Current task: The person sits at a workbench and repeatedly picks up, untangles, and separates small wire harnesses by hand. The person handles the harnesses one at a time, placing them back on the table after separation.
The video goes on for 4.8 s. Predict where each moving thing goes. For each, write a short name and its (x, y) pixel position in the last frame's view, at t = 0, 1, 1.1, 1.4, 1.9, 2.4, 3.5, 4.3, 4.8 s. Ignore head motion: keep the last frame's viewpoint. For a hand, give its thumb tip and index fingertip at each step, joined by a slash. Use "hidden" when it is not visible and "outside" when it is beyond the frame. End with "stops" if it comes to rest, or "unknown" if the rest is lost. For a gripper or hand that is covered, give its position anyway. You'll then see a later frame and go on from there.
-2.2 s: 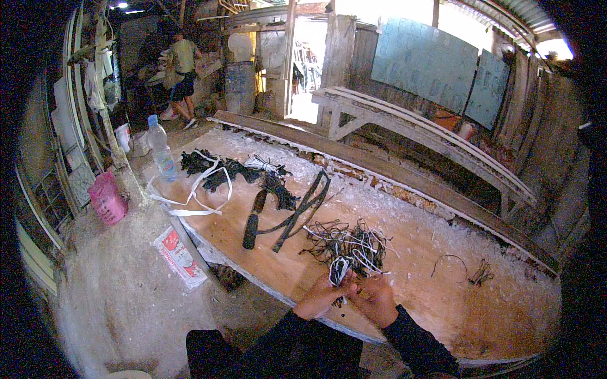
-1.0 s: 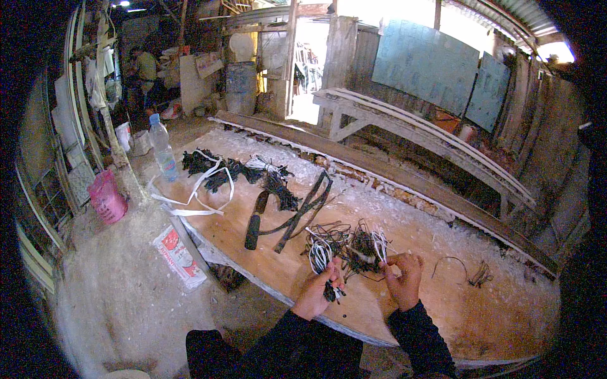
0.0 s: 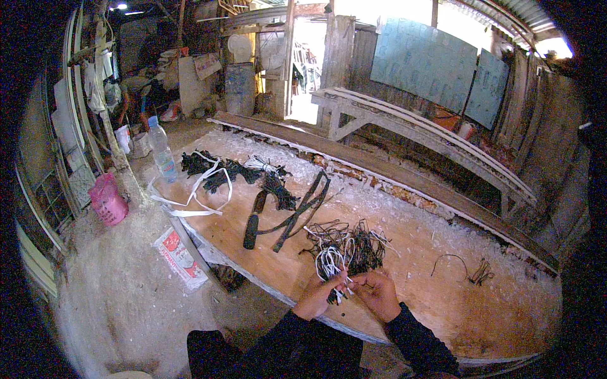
small white wire harness: (337, 269) (354, 277) (350, 275) (357, 271) (355, 256) hidden hidden hidden hidden
small black wire harness: hidden hidden hidden hidden hidden hidden (367, 265) (356, 267) (348, 277)
left hand: (346, 274)/(345, 272) (345, 277)/(346, 274) (343, 275)/(344, 274) (345, 276)/(344, 273) (348, 279)/(350, 271) (330, 266)/(334, 273) (337, 268)/(342, 262) (343, 270)/(343, 269) (344, 279)/(348, 274)
right hand: (352, 287)/(352, 285) (361, 283)/(363, 276) (362, 282)/(362, 276) (377, 269)/(376, 266) (372, 274)/(372, 273) (350, 292)/(348, 285) (376, 269)/(379, 266) (360, 284)/(365, 264) (351, 290)/(358, 279)

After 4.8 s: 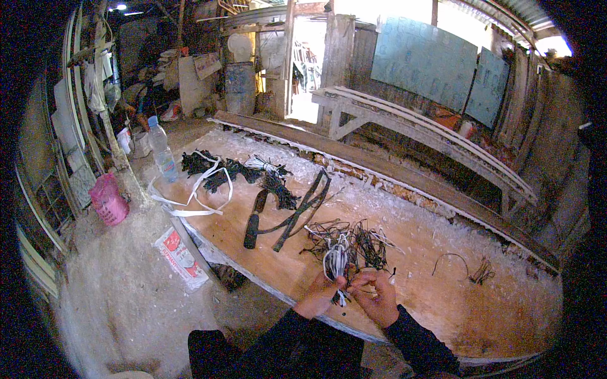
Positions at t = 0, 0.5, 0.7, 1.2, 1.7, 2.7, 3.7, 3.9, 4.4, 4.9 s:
bundle of black and white wire harnesses: (337, 271) (340, 276) (339, 277) (318, 267) (311, 266) (340, 272) (310, 265) (310, 265) (341, 274) (348, 283)
small black wire harness: hidden hidden hidden hidden hidden hidden hidden (362, 267) (361, 291) (358, 275)
left hand: (345, 279)/(349, 273) (356, 287)/(356, 276) (355, 286)/(355, 277) (324, 260)/(331, 266) (312, 259)/(322, 263) (352, 275)/(355, 277) (312, 259)/(321, 263) (312, 258)/(321, 263) (350, 274)/(349, 279) (360, 291)/(356, 277)
right hand: (352, 289)/(359, 279) (349, 293)/(361, 278) (348, 295)/(362, 278) (358, 286)/(361, 278) (362, 292)/(360, 285) (358, 294)/(352, 289) (366, 280)/(365, 272) (367, 279)/(366, 274) stops

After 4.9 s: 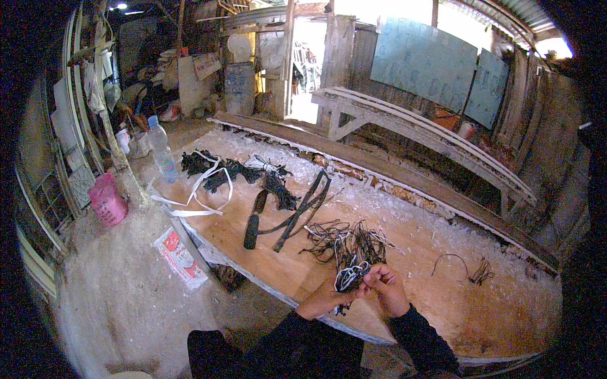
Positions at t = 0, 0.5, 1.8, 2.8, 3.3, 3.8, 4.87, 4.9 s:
bundle of black and white wire harnesses: (348, 283) (314, 266) (335, 268) (336, 271) (324, 269) (325, 270) (333, 278) (333, 275)
small black wire harness: hidden hidden hidden hidden hidden (382, 264) (354, 292) (353, 289)
left hand: (361, 291)/(356, 278) (316, 259)/(323, 268) (328, 263)/(346, 267) (344, 270)/(350, 273) (329, 262)/(339, 262) (331, 263)/(341, 263) (350, 277)/(350, 276) (350, 276)/(349, 275)
right hand: (366, 279)/(367, 278) (356, 282)/(357, 270) (346, 299)/(342, 282) (352, 294)/(348, 287) (367, 272)/(368, 262) (386, 259)/(387, 255) (358, 284)/(358, 280) (358, 282)/(358, 278)

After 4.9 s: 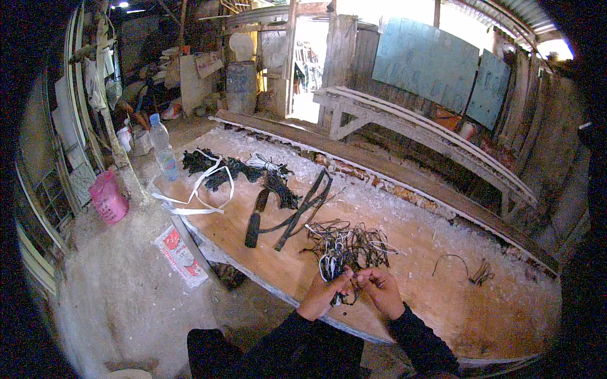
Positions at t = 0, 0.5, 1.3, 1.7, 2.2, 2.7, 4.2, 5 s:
bundle of black and white wire harnesses: (334, 275) (329, 268) (328, 272) (327, 271) (347, 277) (351, 279) (320, 268) (316, 266)
small black wire harness: (354, 289) (356, 293) (352, 294) (356, 277) (359, 269) hidden hidden hidden
left hand: (350, 276)/(349, 275) (343, 271)/(343, 270) (338, 271)/(342, 274) (335, 269)/(339, 268) (366, 289)/(364, 270) (360, 291)/(360, 270) (335, 268)/(336, 262) (322, 260)/(331, 265)
right hand: (358, 282)/(358, 277) (353, 290)/(357, 282) (348, 294)/(350, 284) (364, 273)/(359, 274) (375, 270)/(365, 269) (368, 276)/(363, 272) (361, 283)/(360, 282) (364, 278)/(366, 272)

